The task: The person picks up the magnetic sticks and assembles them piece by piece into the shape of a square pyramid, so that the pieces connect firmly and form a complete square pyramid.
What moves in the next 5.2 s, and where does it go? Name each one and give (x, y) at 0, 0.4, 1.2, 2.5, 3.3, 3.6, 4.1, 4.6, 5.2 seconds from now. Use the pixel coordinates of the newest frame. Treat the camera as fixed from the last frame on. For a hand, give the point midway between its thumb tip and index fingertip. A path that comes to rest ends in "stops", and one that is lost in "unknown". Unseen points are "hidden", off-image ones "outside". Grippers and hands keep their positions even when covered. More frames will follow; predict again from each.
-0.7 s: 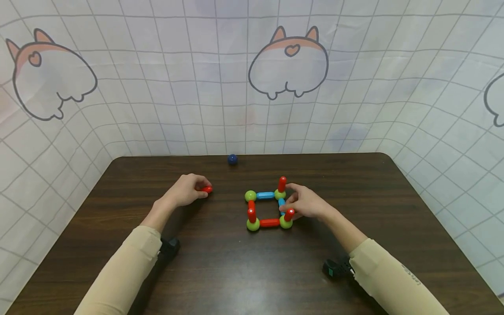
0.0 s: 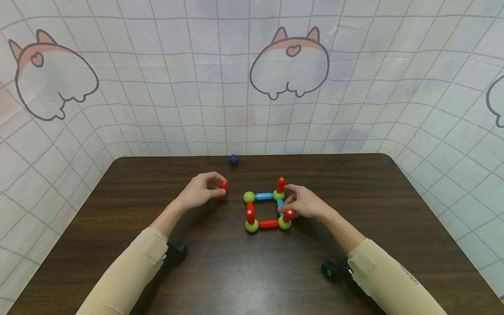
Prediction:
red magnetic stick: (224, 186) (232, 187) (250, 190) stops
left hand: (227, 187) (235, 186) (251, 188) (244, 191) (254, 218) (254, 219) (256, 216) (257, 215) (260, 215)
right hand: (279, 197) (279, 197) (281, 200) (290, 200) (285, 218) (285, 219) (283, 218) (280, 216) (277, 215)

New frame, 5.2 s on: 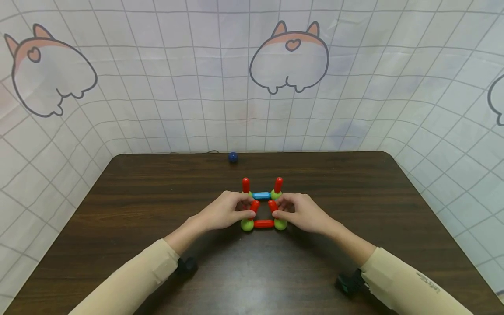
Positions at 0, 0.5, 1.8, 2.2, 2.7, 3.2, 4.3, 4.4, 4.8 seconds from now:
red magnetic stick: (278, 185) (278, 185) (278, 185) (276, 181) (275, 182) (272, 185) (268, 188) stops
left hand: (255, 209) (257, 207) (239, 185) (245, 182) (246, 184) (247, 187) (249, 190) stops
right hand: (272, 210) (271, 208) (281, 185) (275, 184) (273, 184) (270, 187) (268, 190) stops

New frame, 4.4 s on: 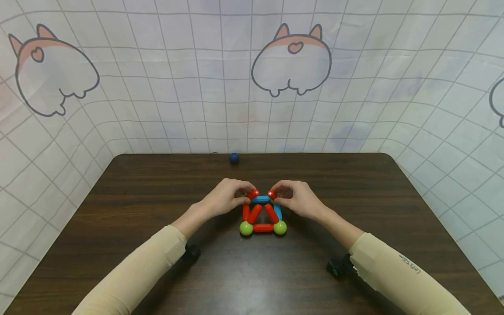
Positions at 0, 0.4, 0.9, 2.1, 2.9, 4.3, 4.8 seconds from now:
left hand: (253, 196) (254, 197) (254, 199) (252, 198) (252, 199) (231, 166) (232, 161)

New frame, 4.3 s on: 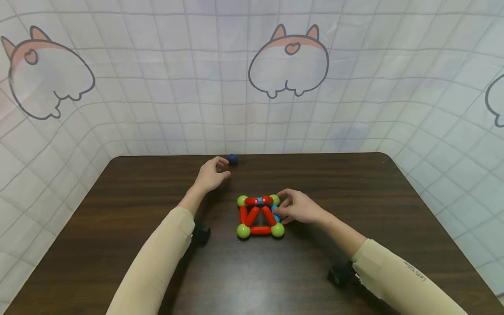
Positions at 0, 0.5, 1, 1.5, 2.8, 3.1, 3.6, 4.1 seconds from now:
dark blue magnetic ball: (232, 159) (232, 159) (232, 162) (227, 169) (237, 177) (242, 181) (249, 188) (257, 196)
left hand: (229, 167) (230, 163) (231, 165) (230, 168) (241, 176) (245, 180) (252, 188) (260, 195)

